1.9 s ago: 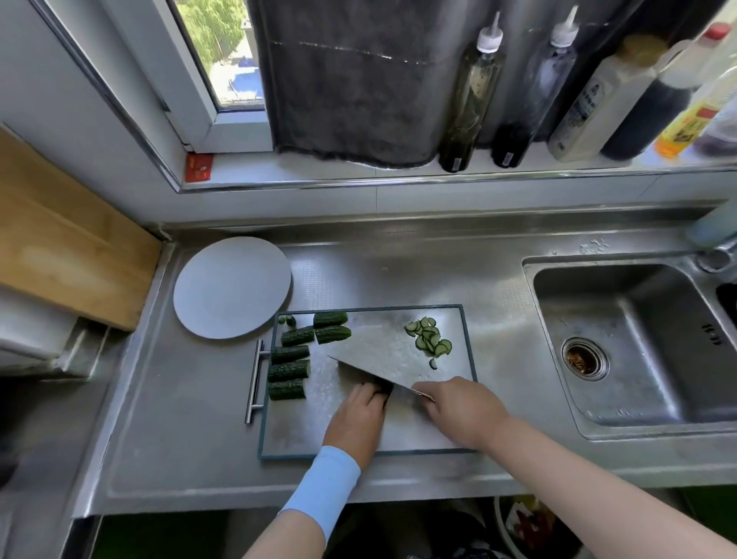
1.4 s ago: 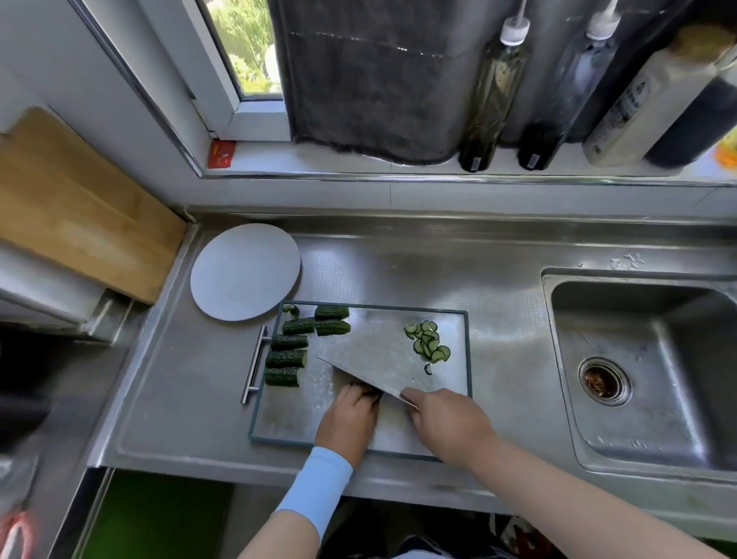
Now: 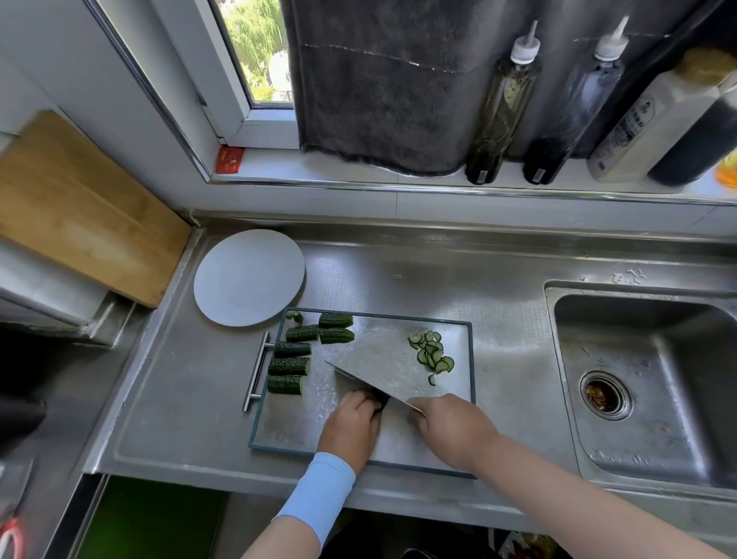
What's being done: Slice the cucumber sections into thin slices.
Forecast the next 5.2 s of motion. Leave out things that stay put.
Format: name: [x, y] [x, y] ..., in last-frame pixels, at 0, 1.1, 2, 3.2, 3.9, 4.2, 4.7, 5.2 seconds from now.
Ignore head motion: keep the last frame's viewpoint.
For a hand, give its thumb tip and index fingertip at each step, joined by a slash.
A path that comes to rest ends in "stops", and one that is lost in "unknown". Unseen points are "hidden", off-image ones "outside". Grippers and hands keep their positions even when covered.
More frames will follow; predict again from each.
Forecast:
steel kitchen knife: [379, 388] [371, 384] [365, 387] [366, 391] [389, 407] [366, 390] [377, 404] [366, 394]
right hand: [420, 408]/[415, 423] [409, 405]/[410, 423] [405, 405]/[402, 420] [403, 410]/[402, 419] [434, 430]/[434, 439] [407, 413]/[399, 416] [417, 423]/[420, 421] [408, 417]/[411, 419]

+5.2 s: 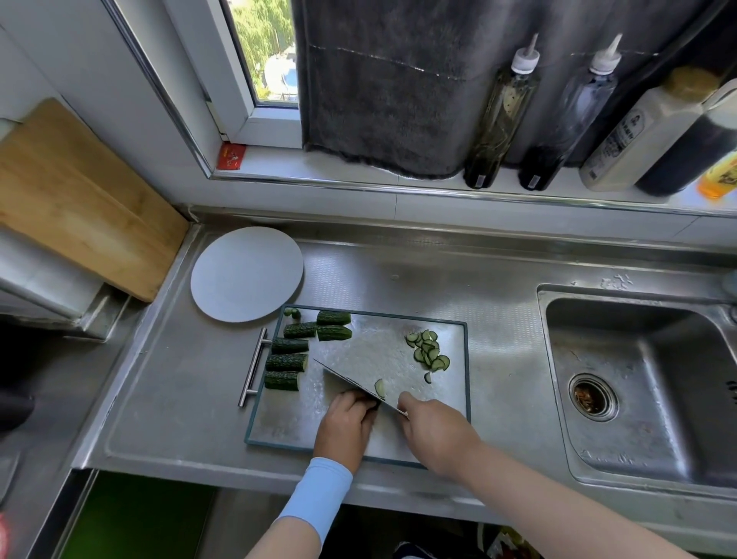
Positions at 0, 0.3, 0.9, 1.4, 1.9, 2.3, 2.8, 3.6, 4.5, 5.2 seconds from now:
right hand: [405, 413]/[408, 414] [406, 414]/[412, 418] [404, 414]/[410, 420] [408, 418]/[416, 424] [401, 413]/[407, 419] [399, 416]/[409, 423] [403, 418]/[410, 425] [409, 422]/[418, 430] [406, 421]/[416, 432] [403, 424]/[411, 430]

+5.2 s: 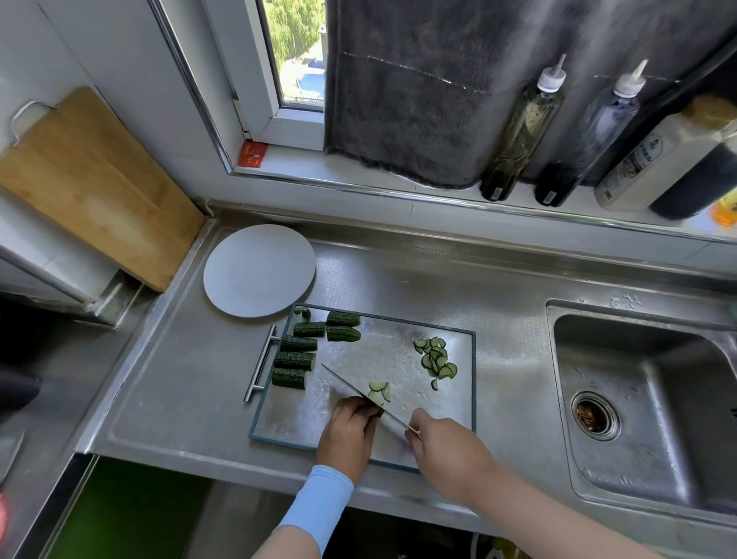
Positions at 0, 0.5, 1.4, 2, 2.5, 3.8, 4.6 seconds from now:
right hand: [410, 428]/[418, 435] [404, 423]/[408, 430] [406, 426]/[413, 435] [408, 428]/[417, 439] [398, 419]/[406, 429] [397, 426]/[406, 434] [398, 426]/[404, 435]

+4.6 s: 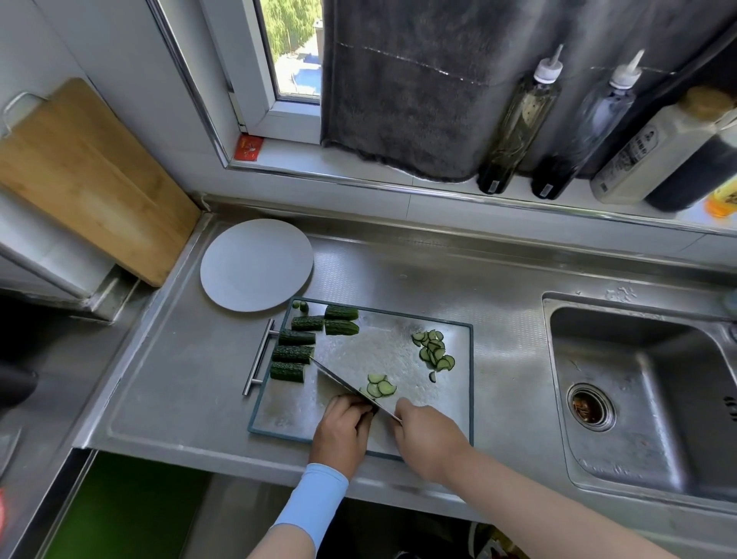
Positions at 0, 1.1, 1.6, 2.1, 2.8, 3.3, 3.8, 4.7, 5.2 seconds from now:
steel kitchen knife: [357, 392] [356, 394] [366, 403] [352, 393] [358, 401] [353, 396] [358, 401] [399, 357] [410, 379]
small batch of thin cucumber slices: [379, 385] [379, 385] [379, 385] [379, 385] [379, 385] [379, 385] [379, 385] [417, 361] [420, 374]
left hand: [367, 419]/[371, 409] [367, 420]/[367, 413] [367, 421]/[367, 413] [361, 421]/[366, 412] [362, 422]/[365, 413] [363, 423]/[365, 415] [364, 424]/[364, 416] [363, 412]/[364, 411] [406, 401]/[423, 390]
right hand: [397, 418]/[403, 425] [395, 420]/[403, 429] [404, 427]/[414, 440] [390, 418]/[399, 428] [398, 425]/[407, 435] [391, 424]/[400, 432] [396, 426]/[405, 436] [431, 381]/[438, 387] [459, 403]/[461, 386]

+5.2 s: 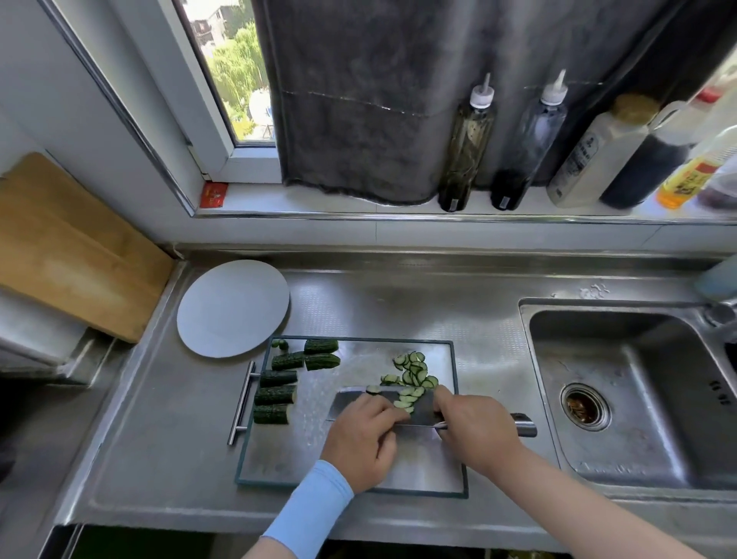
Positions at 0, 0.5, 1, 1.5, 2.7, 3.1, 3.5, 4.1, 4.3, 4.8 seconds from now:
steel kitchen knife: [391, 408] [398, 402] [376, 405] [359, 416] [349, 419] [346, 409] [347, 419] [343, 409] [341, 411] [352, 422]
dark green cucumber section: [347, 451] [351, 451] [351, 451] [350, 447] [346, 429] [352, 422] [346, 428] [351, 422] [350, 423] [346, 430]
small batch of thin cucumber slices: [407, 398] [393, 383] stops
left hand: [388, 432]/[404, 418] [362, 381]/[373, 383] [312, 384]/[321, 374] [351, 458]/[353, 449] [353, 437]/[354, 429] stops
right hand: [443, 427]/[442, 408] [437, 407]/[435, 396] [422, 416]/[421, 404] [390, 432]/[387, 430] [387, 438]/[385, 436] [384, 427]/[385, 434] [383, 435]/[381, 431] [380, 428]/[385, 436] [376, 427]/[380, 432] [391, 440]/[395, 443]

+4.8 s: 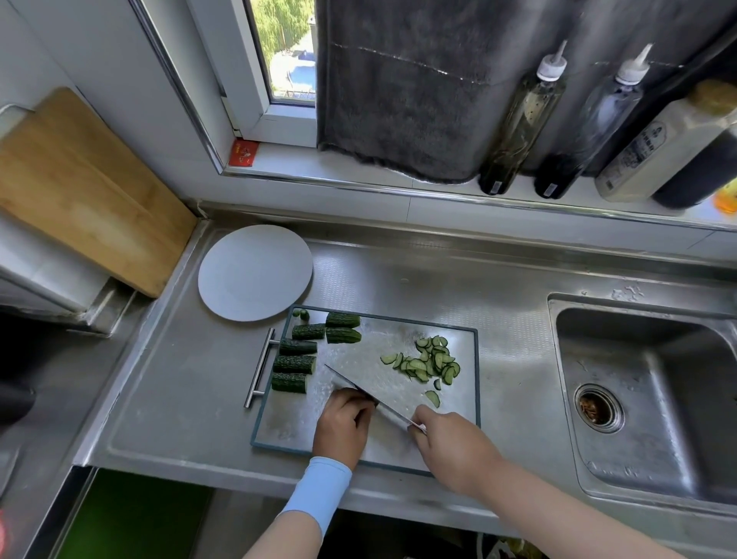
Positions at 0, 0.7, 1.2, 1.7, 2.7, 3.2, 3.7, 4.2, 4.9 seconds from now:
steel kitchen knife: [374, 399] [371, 397] [362, 387] [362, 390] [360, 390] [370, 398] [356, 387] [369, 397] [365, 394]
right hand: [414, 421]/[416, 425] [406, 417]/[411, 423] [398, 412]/[405, 425] [401, 415]/[409, 428] [397, 415]/[405, 427] [410, 421]/[419, 435] [391, 411]/[402, 425] [407, 422]/[416, 438] [404, 417]/[415, 435]

